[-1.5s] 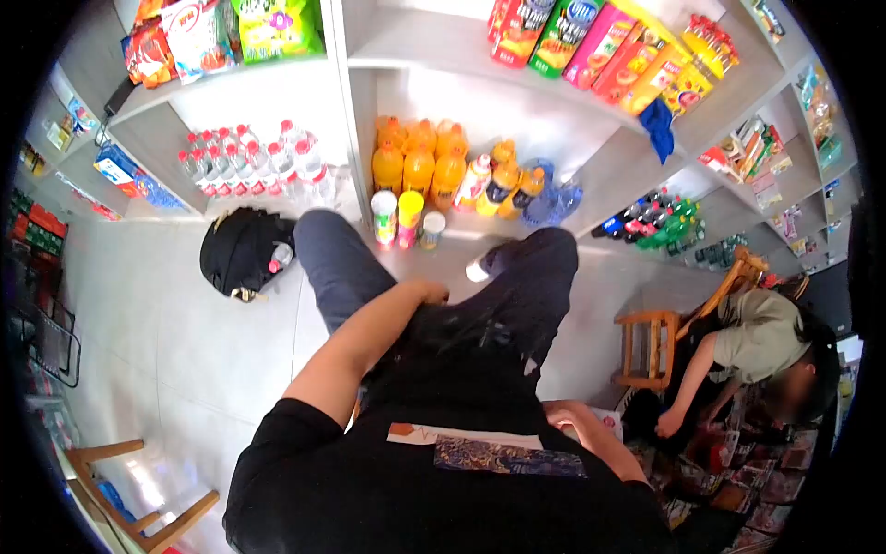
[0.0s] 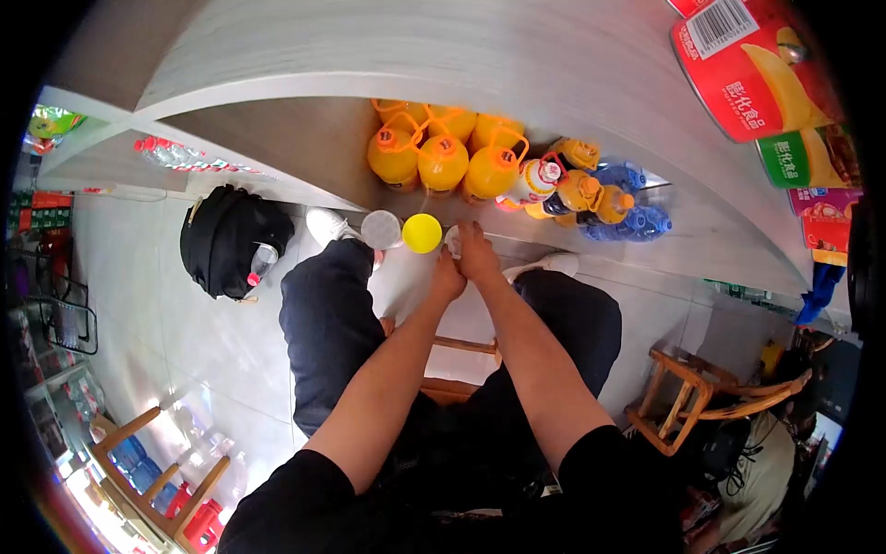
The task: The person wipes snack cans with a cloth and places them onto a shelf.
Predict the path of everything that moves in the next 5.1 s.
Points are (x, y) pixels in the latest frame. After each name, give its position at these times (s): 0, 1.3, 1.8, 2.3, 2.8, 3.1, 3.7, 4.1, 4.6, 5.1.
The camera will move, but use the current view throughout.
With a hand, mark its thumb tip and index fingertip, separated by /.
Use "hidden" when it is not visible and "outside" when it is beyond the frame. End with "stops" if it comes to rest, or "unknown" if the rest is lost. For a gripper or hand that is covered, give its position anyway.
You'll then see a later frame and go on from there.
green chip can: (454, 242) (491, 374) (485, 360) (494, 389) (486, 393) (486, 382) (481, 363) (485, 370) (501, 394) (470, 357)
blue cloth: (821, 291) (821, 291) (832, 273) (665, 384) (504, 369) (503, 366) (513, 344) (507, 350) (529, 326) (505, 330)
left hand: (466, 265)/(445, 243) (481, 377)/(484, 333) (474, 366)/(475, 322) (489, 388)/(492, 339) (492, 380)/(499, 340) (487, 379)/(490, 335) (487, 360)/(484, 312) (487, 362)/(487, 319) (498, 384)/(503, 337) (495, 334)/(481, 288)
right hand: (452, 256)/(461, 224) (702, 346)/(712, 331) (818, 291)/(829, 284) (692, 387)/(685, 377) (498, 380)/(524, 357) (508, 354)/(527, 328) (519, 348)/(539, 324) (502, 360)/(524, 334) (548, 325)/(532, 309) (504, 342)/(514, 310)

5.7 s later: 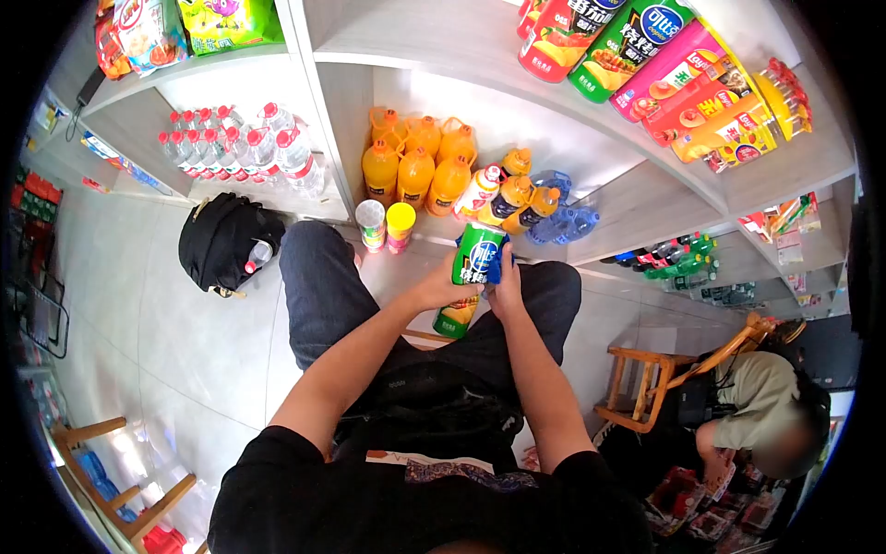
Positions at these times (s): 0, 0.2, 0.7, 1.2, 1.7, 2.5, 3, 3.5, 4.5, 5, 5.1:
green chip can: (468, 277) (455, 271) (447, 308) (452, 267) (454, 262) (447, 265) (438, 265) (448, 270) (444, 303) (407, 232) (410, 231)
blue cloth: (498, 256) (483, 253) (464, 250) (456, 257) (455, 256) (454, 253) (443, 261) (460, 246) (465, 254) (427, 269) (432, 268)
left hand: (479, 290)/(470, 252) (469, 284)/(457, 249) (468, 290)/(462, 256) (451, 262)/(451, 250) (437, 241)/(461, 246) (439, 237)/(455, 242) (427, 233)/(449, 240) (439, 237)/(453, 239) (454, 254)/(464, 263) (387, 221)/(429, 230) (392, 221)/(431, 230)
right hand: (506, 245)/(488, 242) (478, 257)/(482, 247) (459, 272)/(465, 257) (453, 278)/(456, 265) (455, 282)/(456, 265) (453, 281)/(456, 262) (446, 287)/(444, 270) (459, 275)/(463, 254) (456, 275)/(461, 257) (431, 304)/(427, 286) (431, 302)/(431, 280)

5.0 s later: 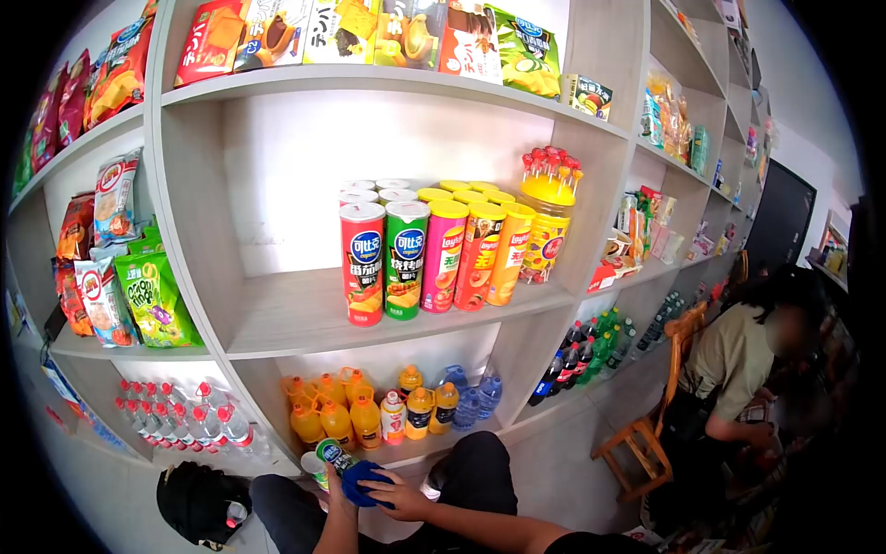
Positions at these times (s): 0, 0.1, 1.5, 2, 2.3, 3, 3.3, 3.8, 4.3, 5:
green chip can: (342, 464) (345, 462) (358, 474) (350, 466) (359, 468) (364, 461) (358, 461) (364, 463) stops
blue cloth: (363, 482) (366, 480) (383, 478) (386, 481) (392, 478) (391, 502) (397, 495) stops
left hand: (324, 461)/(358, 457) (327, 460)/(360, 457) (339, 467)/(364, 463) (324, 460)/(349, 454) (332, 459)/(357, 455) (340, 448)/(347, 447) (332, 447)/(355, 447) (335, 445)/(362, 449) (341, 446)/(367, 451) (345, 446)/(368, 448)
right hand: (379, 505)/(368, 493) (378, 503)/(368, 488) (383, 491)/(384, 465) (380, 491)/(382, 464) (387, 477)/(390, 458) (389, 466)/(378, 474) stops

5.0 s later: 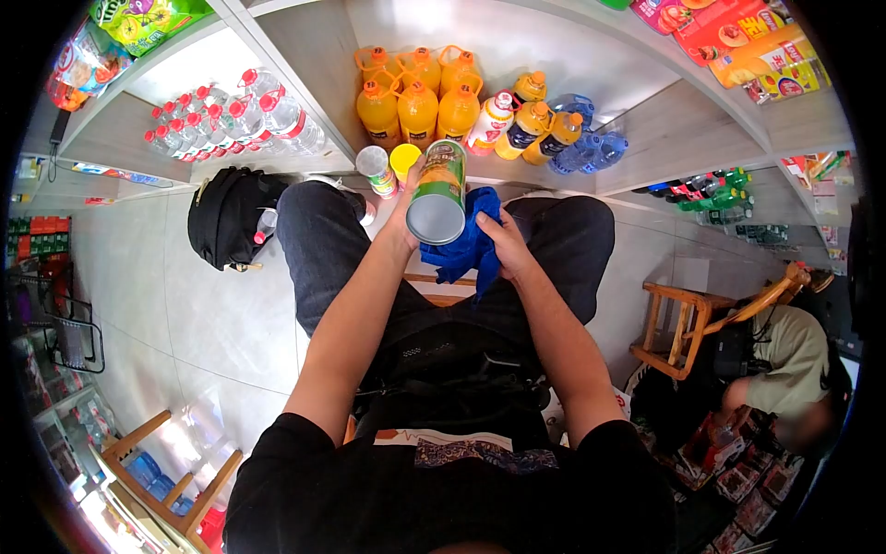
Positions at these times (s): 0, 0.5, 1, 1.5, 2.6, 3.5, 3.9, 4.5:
green chip can: (439, 191) (439, 191) (447, 187) (463, 199) (451, 198) (454, 201) (459, 202) (471, 209)
blue cloth: (468, 245) (468, 244) (482, 236) (490, 217) (769, 146) (737, 122) stops
left hand: (425, 157)/(455, 165) (423, 155)/(457, 165) (425, 152)/(451, 166) (474, 190)/(456, 159) (471, 191)/(449, 157) (472, 196)/(456, 163) (477, 198)/(459, 163) (485, 202)/(465, 175)
right hand: (475, 213)/(467, 205) (475, 212)/(466, 205) (486, 199)/(466, 204) (496, 190)/(476, 191) (805, 154)/(792, 144) (750, 156)/(753, 147) (749, 169)/(758, 160) (490, 193)/(490, 181)

